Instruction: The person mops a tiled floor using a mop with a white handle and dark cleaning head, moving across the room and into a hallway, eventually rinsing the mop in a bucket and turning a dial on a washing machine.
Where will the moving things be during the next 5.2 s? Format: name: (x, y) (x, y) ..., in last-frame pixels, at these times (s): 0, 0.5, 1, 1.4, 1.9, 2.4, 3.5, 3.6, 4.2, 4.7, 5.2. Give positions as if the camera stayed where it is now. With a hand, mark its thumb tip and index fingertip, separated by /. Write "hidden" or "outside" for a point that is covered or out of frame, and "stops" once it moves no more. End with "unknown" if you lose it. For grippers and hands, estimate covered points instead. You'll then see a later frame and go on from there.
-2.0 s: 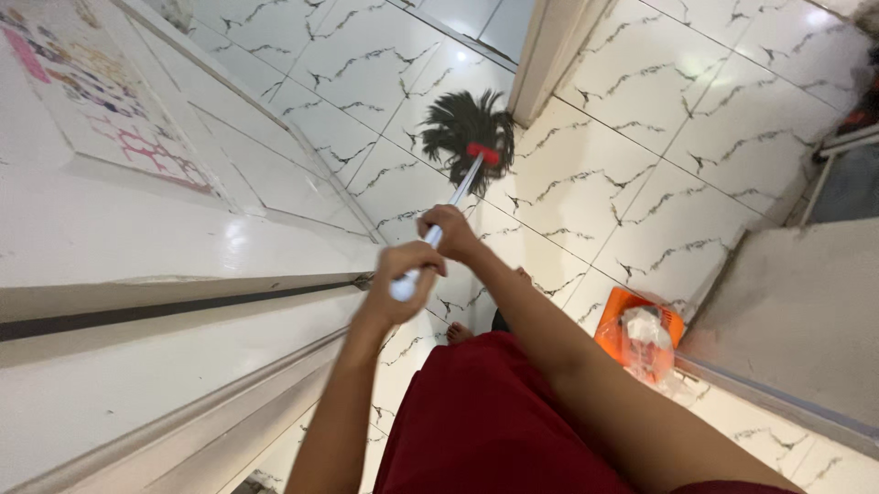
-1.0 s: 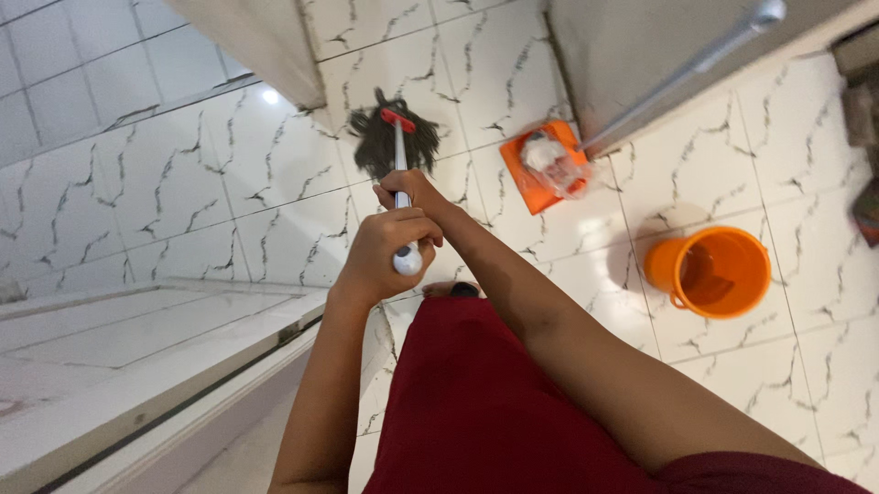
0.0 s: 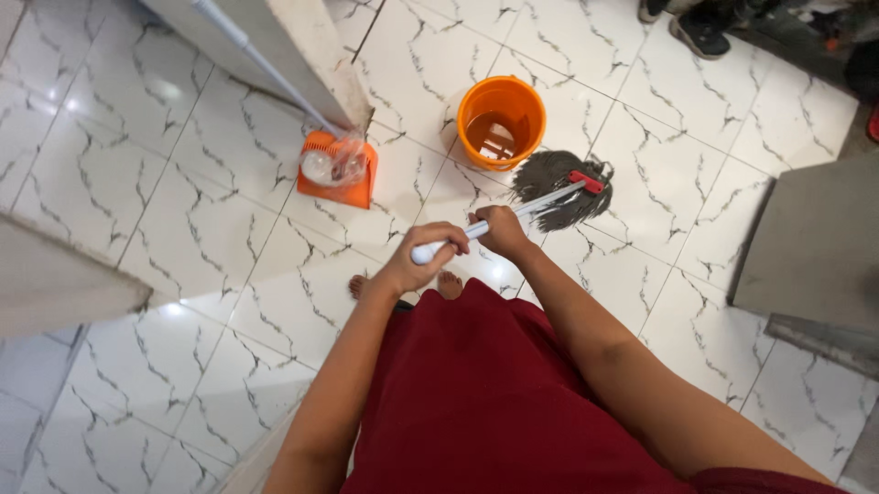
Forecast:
mop with white handle and dark head: (515, 214) (442, 177) (451, 84) outside outside outside outside outside outside (302, 6) (302, 6)
orange plastic bucket: (501, 122) (501, 122) (501, 122) (501, 122) (501, 122) (501, 122) (419, 111) (410, 108) stops
left hand: (452, 249)/(461, 250) (431, 136)/(447, 146) outside outside outside outside outside outside outside outside outside
right hand: (468, 220)/(477, 225) (413, 180)/(417, 174) (448, 97)/(448, 87) outside outside outside outside outside outside outside (751, 28)/(750, 33)

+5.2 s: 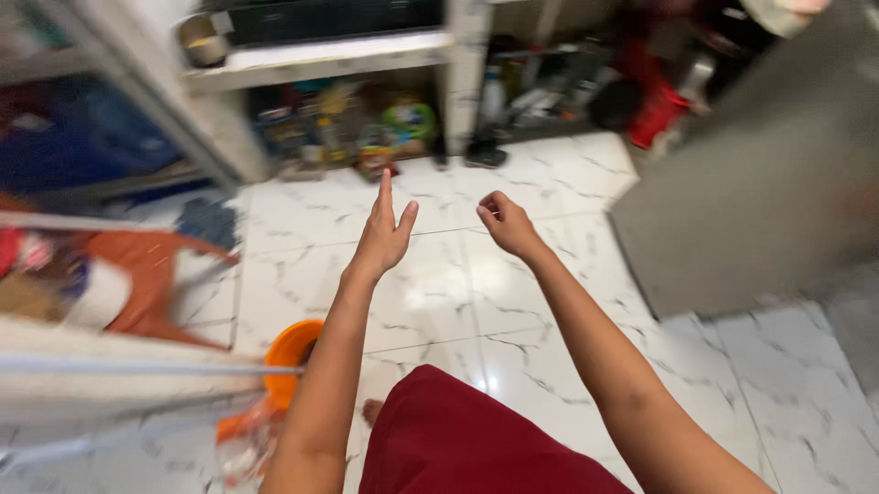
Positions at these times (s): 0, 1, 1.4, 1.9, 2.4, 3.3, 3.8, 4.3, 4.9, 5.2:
left hand: (414, 205)/(384, 171) outside outside outside outside outside outside outside outside outside
right hand: (480, 210)/(484, 208) outside outside outside outside outside outside outside outside outside

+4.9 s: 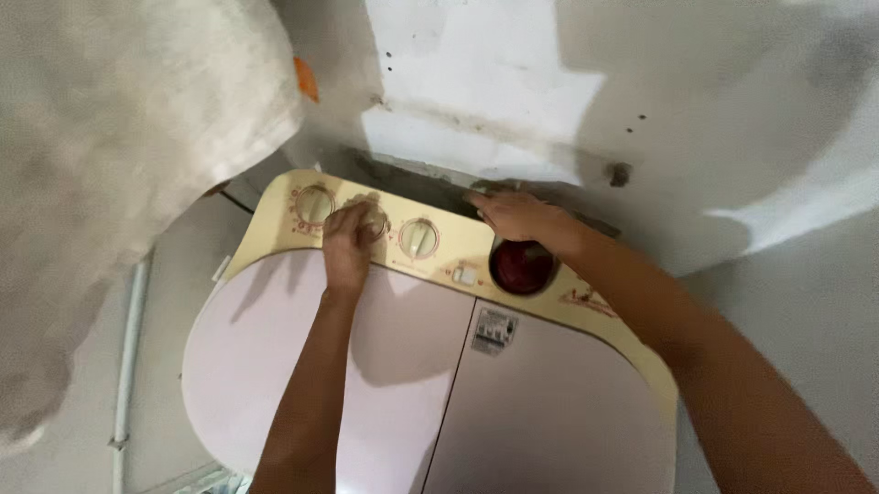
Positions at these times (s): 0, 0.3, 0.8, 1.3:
left hand: (371, 228)/(369, 205) (374, 224)/(356, 218) stops
right hand: (481, 217)/(466, 198) (471, 240)/(462, 230) (467, 249)/(461, 244) (457, 240)/(453, 238)

